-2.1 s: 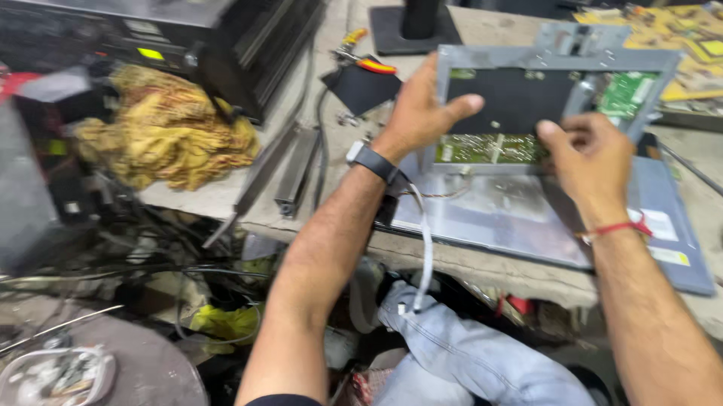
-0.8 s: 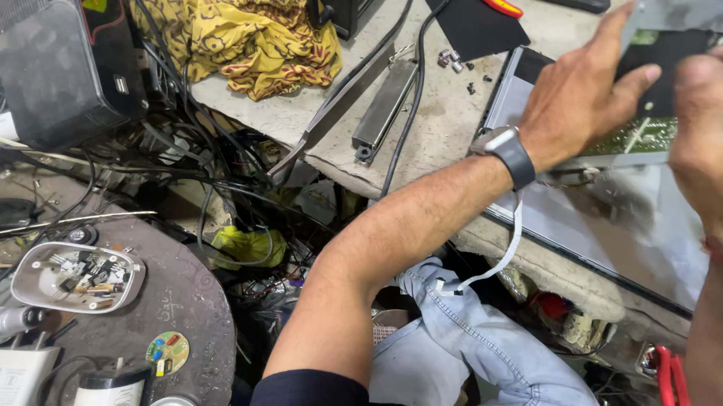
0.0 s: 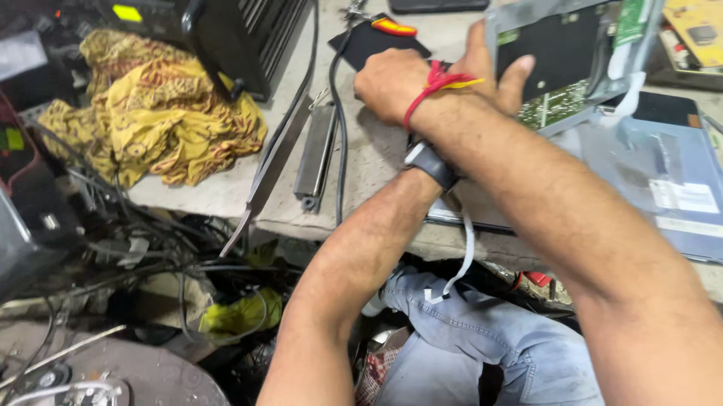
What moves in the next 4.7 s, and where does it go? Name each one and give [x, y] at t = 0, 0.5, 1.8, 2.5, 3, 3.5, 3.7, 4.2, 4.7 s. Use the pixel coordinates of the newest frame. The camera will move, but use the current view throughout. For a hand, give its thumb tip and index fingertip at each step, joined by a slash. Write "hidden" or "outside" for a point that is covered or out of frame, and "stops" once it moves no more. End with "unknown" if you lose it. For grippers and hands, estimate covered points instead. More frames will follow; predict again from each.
metal chassis with circuit boards: [571, 59] [606, 51] [575, 59] [566, 64] [534, 82] [543, 72] [551, 67] [549, 65] [544, 66]
left hand: [531, 64]/[486, 25] [514, 58]/[496, 21] [511, 57]/[488, 17] [512, 63]/[487, 21] [518, 63]/[503, 29] [520, 57]/[509, 22] [529, 57]/[515, 20] [522, 55]/[512, 18] [503, 50]/[492, 18]
right hand: [383, 97]/[383, 94] [472, 38]/[469, 18] [525, 34]/[528, 32] [532, 22]/[547, 39] [510, 44]/[525, 34] outside outside outside outside

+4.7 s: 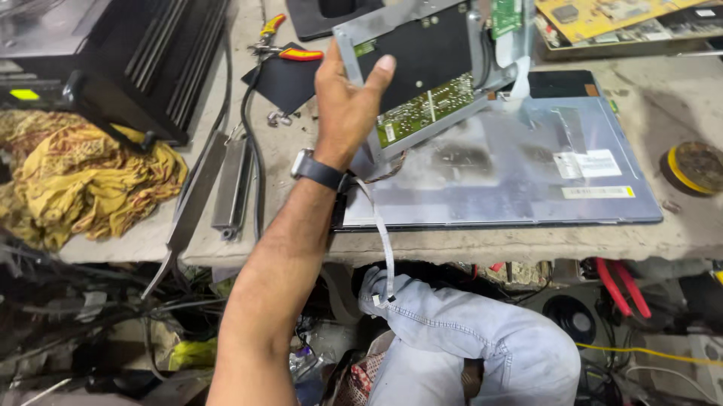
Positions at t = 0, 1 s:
red-handled screwdriver: outside [467, 95]
right hand: [616, 68]/[612, 66] [573, 143]/[598, 122]

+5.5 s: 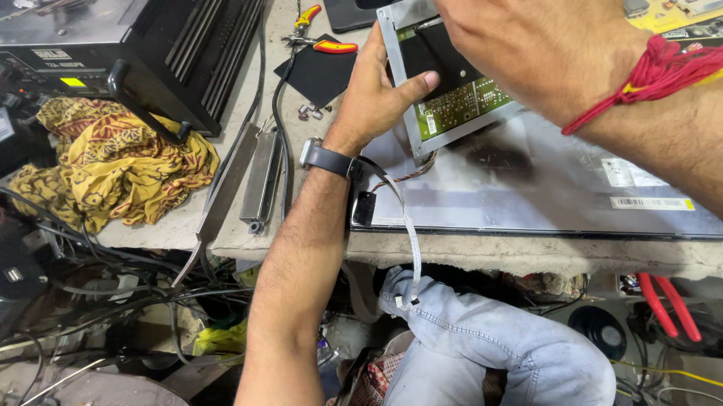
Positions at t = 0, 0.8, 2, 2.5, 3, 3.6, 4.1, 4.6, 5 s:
metal chassis with circuit boards: [458, 70] [455, 75] [455, 71] [463, 70] [474, 61] [489, 39] [491, 42] [485, 39] [495, 36]
red-handled screwdriver: hidden [418, 31] [667, 80] [686, 106] [702, 129] hidden hidden hidden hidden
left hand: [437, 79]/[413, 8] [430, 60]/[413, 22] [433, 50]/[423, 37] [423, 45]/[415, 33] [428, 56]/[419, 32] [428, 63]/[418, 26] [433, 62]/[421, 32] [432, 62]/[419, 31] [436, 63]/[426, 30]

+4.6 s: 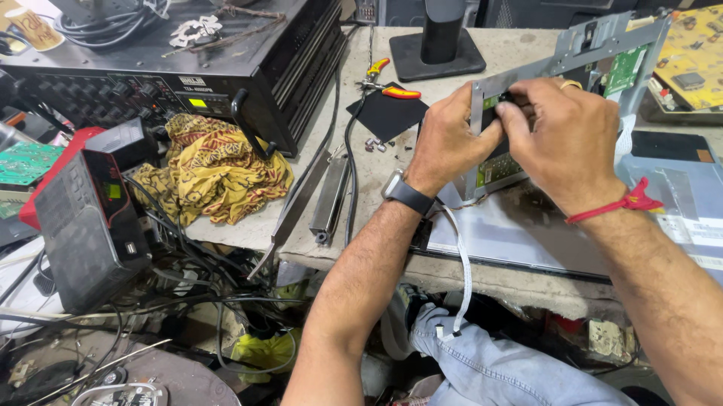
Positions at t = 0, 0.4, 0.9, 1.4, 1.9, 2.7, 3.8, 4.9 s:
metal chassis with circuit boards: [559, 101] [568, 99] [562, 103] [555, 124] [554, 107] [547, 117] [566, 119] [545, 126]
left hand: [503, 116]/[494, 89] [507, 117]/[501, 89] [505, 119]/[498, 91] [515, 120]/[505, 93] [520, 105]/[508, 74] [501, 97]/[494, 83] [484, 80]/[512, 72] [458, 97]/[468, 106]
right hand: [508, 109]/[517, 100] [512, 105]/[518, 102] [512, 106]/[513, 101] [541, 110]/[537, 104] outside [570, 106]/[593, 97] [591, 101]/[602, 93] [594, 93]/[602, 104]

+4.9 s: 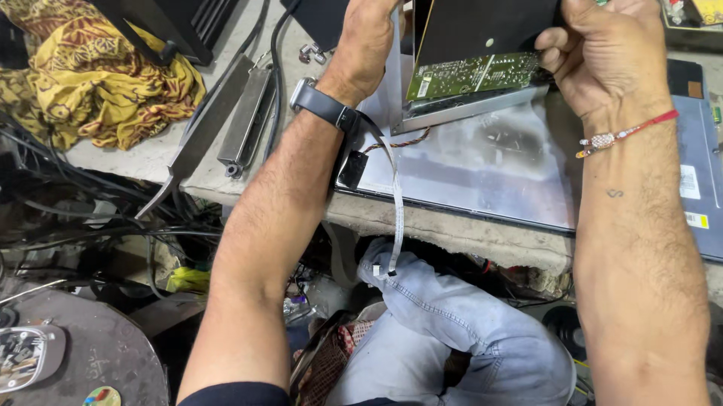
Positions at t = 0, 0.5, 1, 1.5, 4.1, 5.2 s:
metal chassis with circuit boards: [503, 34] [483, 41] [500, 31] [520, 23] [515, 35] [513, 27]
left hand: outside/[414, 4] outside/[399, 17] outside [458, 27]/outside [453, 45]/outside [444, 45]/outside
right hand: outside/[574, 3] outside/[547, 10] outside outside [719, 57]/outside [447, 12]/[443, 0]

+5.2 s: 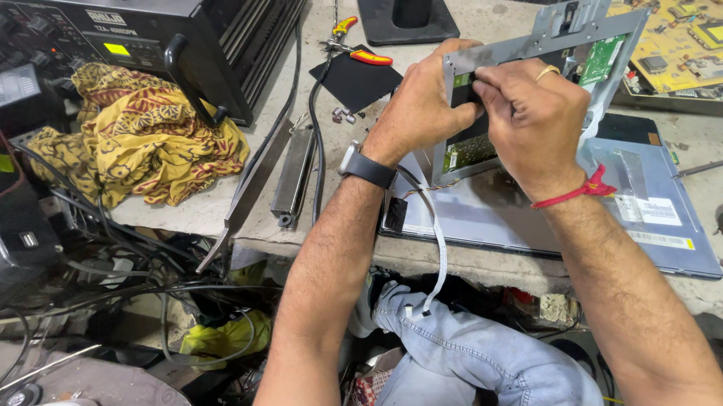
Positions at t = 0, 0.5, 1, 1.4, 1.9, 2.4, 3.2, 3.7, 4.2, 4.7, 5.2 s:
metal chassis with circuit boards: [537, 96] [533, 82] [533, 86] [534, 84] [529, 87] [536, 86] [493, 96] [532, 108] [530, 100] [527, 91] [525, 92]
red-handled screwdriver: [703, 168] hidden hidden hidden hidden hidden hidden outside outside [651, 126] [611, 129]
small screw: hidden hidden hidden hidden hidden hidden hidden hidden hidden [482, 76] [467, 75]
left hand: [471, 106]/[480, 50] [470, 97]/[476, 37] [470, 96]/[477, 34] [474, 100]/[477, 33] [473, 99]/[477, 36] [472, 100]/[474, 31] [473, 78]/[457, 53] [487, 84]/[476, 60] [486, 83]/[474, 54] [479, 84]/[471, 56] [475, 85]/[466, 59]
right hand: [484, 83]/[484, 75] [472, 69]/[487, 74] [474, 65]/[494, 84] [469, 66]/[485, 73] [480, 72]/[482, 70] [473, 68]/[502, 88] [676, 120]/[668, 131] [712, 120]/[716, 133] outside [550, 96]/[586, 99] [523, 104]/[547, 99]

